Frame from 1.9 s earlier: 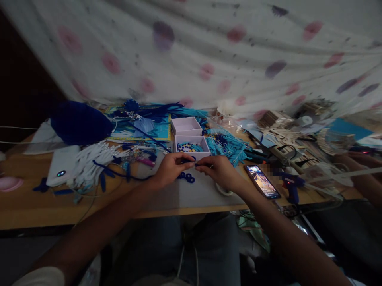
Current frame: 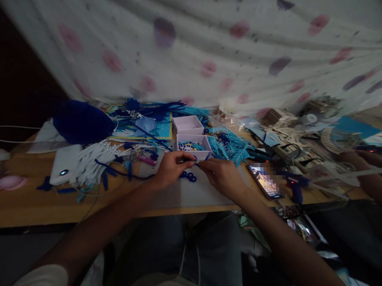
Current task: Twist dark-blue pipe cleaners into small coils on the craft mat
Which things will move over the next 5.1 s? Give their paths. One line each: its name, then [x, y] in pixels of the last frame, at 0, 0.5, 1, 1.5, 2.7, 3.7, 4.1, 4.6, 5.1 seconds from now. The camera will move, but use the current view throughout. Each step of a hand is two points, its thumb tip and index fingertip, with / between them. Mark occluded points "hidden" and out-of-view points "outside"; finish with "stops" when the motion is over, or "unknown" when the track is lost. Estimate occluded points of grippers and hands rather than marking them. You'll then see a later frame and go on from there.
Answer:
dark-blue pipe cleaner: [195, 160] [194, 159] [194, 169] [197, 168] [201, 167] [201, 164] [196, 160] [195, 160] [199, 164]
left hand: [197, 164]/[195, 160] [200, 165]/[197, 162] [203, 173]/[197, 164] [201, 171]/[198, 167] [202, 173]/[201, 168] [201, 169]/[202, 166] [200, 165]/[199, 163] [192, 165]/[197, 163] [193, 168]/[200, 166]
right hand: [201, 167]/[198, 169] [197, 174]/[199, 178] [201, 171]/[199, 176] [201, 168]/[204, 176] [204, 170]/[203, 179] [208, 171]/[204, 173] [204, 169]/[196, 167] [201, 164]/[198, 168] [198, 160]/[201, 170]

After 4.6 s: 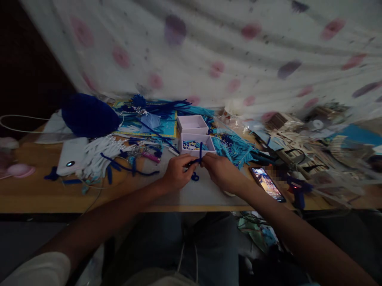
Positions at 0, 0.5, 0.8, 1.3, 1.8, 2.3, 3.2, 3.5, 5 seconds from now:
dark-blue pipe cleaner: [199, 160] [203, 163] [198, 161] [196, 160] [197, 156] [199, 160] [200, 160] [202, 165] [203, 168]
left hand: [197, 164]/[201, 162] [198, 167]/[205, 165] [202, 163]/[201, 162] [201, 162]/[203, 155] [199, 156]/[199, 153] [203, 162]/[197, 160] [205, 162]/[196, 159] [207, 166]/[198, 162] [208, 171]/[199, 165]
right hand: [205, 164]/[201, 167] [203, 160]/[206, 169] [203, 167]/[203, 170] [202, 166]/[201, 167] [211, 168]/[200, 163] [198, 162]/[198, 160] [208, 163]/[211, 173] [209, 181]/[210, 183] [210, 177]/[205, 179]

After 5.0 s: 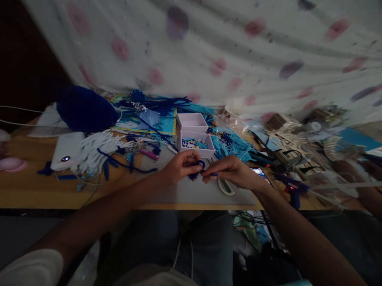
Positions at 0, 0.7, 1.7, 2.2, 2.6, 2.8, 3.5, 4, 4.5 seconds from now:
left hand: [206, 169]/[198, 163] [203, 167]/[209, 162] [208, 174]/[205, 176] [206, 178]/[206, 175] [207, 175]/[204, 173] [208, 172]/[205, 171] [207, 168]/[201, 167] [209, 171]/[202, 170] [208, 173]/[202, 172]
right hand: [209, 175]/[203, 177] [210, 169]/[207, 174] [207, 166]/[211, 174] [207, 169]/[213, 174] [208, 171]/[213, 175] [207, 170]/[213, 174] [210, 161]/[209, 169] [207, 164]/[208, 167] [209, 166]/[207, 169]

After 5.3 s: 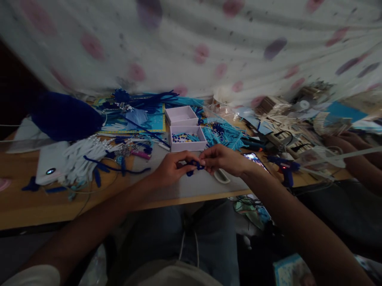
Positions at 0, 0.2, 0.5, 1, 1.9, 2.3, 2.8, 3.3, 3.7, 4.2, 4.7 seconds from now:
dark-blue pipe cleaner: [199, 166] [200, 168] [198, 166] [196, 162] [192, 158] [192, 161] [192, 157] [196, 155] [193, 157] [192, 150] [193, 167]
left hand: [197, 167]/[199, 161] [197, 168]/[199, 167] [198, 172]/[199, 171] [194, 167]/[196, 167] [196, 154]/[192, 162] [193, 155]/[193, 156] [195, 155]/[191, 152] [191, 157]/[196, 158] [195, 163]/[197, 154] [196, 159]/[203, 146] [192, 173]/[195, 163]
right hand: [198, 166]/[199, 166] [199, 169]/[200, 169] [199, 167]/[199, 167] [195, 161]/[197, 165] [195, 157]/[193, 159] [193, 156]/[194, 154] [195, 155]/[195, 155] [194, 155]/[201, 160] [197, 160]/[197, 163] [193, 152]/[197, 155] [194, 169]/[194, 164]

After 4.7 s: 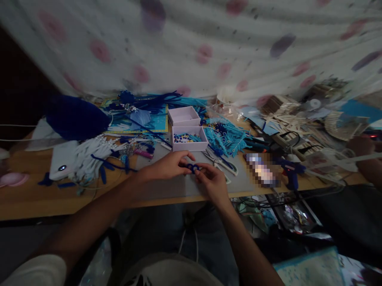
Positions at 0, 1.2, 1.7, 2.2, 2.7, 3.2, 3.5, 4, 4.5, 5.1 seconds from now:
dark-blue pipe cleaner: [193, 168] [197, 164] [200, 164] [200, 165] [201, 165] [198, 161] [198, 162] stops
left hand: [192, 174]/[195, 163] [195, 163]/[196, 159] [201, 163]/[201, 160] [201, 164]/[202, 159] [200, 163]/[202, 160] [194, 160]/[197, 154] [189, 157]/[192, 155] [193, 164]/[196, 160] [193, 162]/[195, 160] [191, 179]/[195, 170]
right hand: [194, 169]/[194, 164] [198, 165]/[201, 163] [203, 163]/[204, 165] [204, 165]/[202, 163] [205, 165]/[202, 163] [204, 163]/[203, 164] [204, 165]/[201, 167] [206, 165]/[203, 168] [203, 167]/[200, 169] [202, 174]/[198, 169]

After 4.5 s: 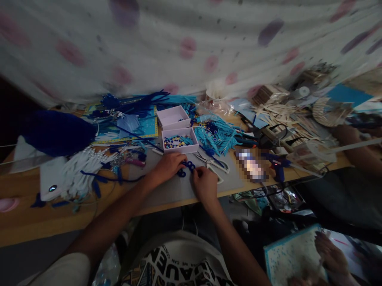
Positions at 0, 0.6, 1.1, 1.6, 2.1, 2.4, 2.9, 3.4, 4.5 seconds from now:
left hand: [185, 166]/[187, 163] [184, 184]/[187, 175] [180, 187]/[186, 176] [104, 181]/[112, 176] [105, 184]/[110, 178] [127, 187]/[129, 181] [153, 170]/[155, 163] [204, 182]/[209, 177] [209, 182]/[211, 179]
right hand: [195, 170]/[193, 171] [194, 178]/[190, 172] [214, 163]/[214, 159] [183, 164]/[183, 159] [135, 187]/[129, 186] [142, 197]/[137, 193] [165, 189]/[168, 173] [236, 178]/[233, 176] [224, 191]/[218, 189]

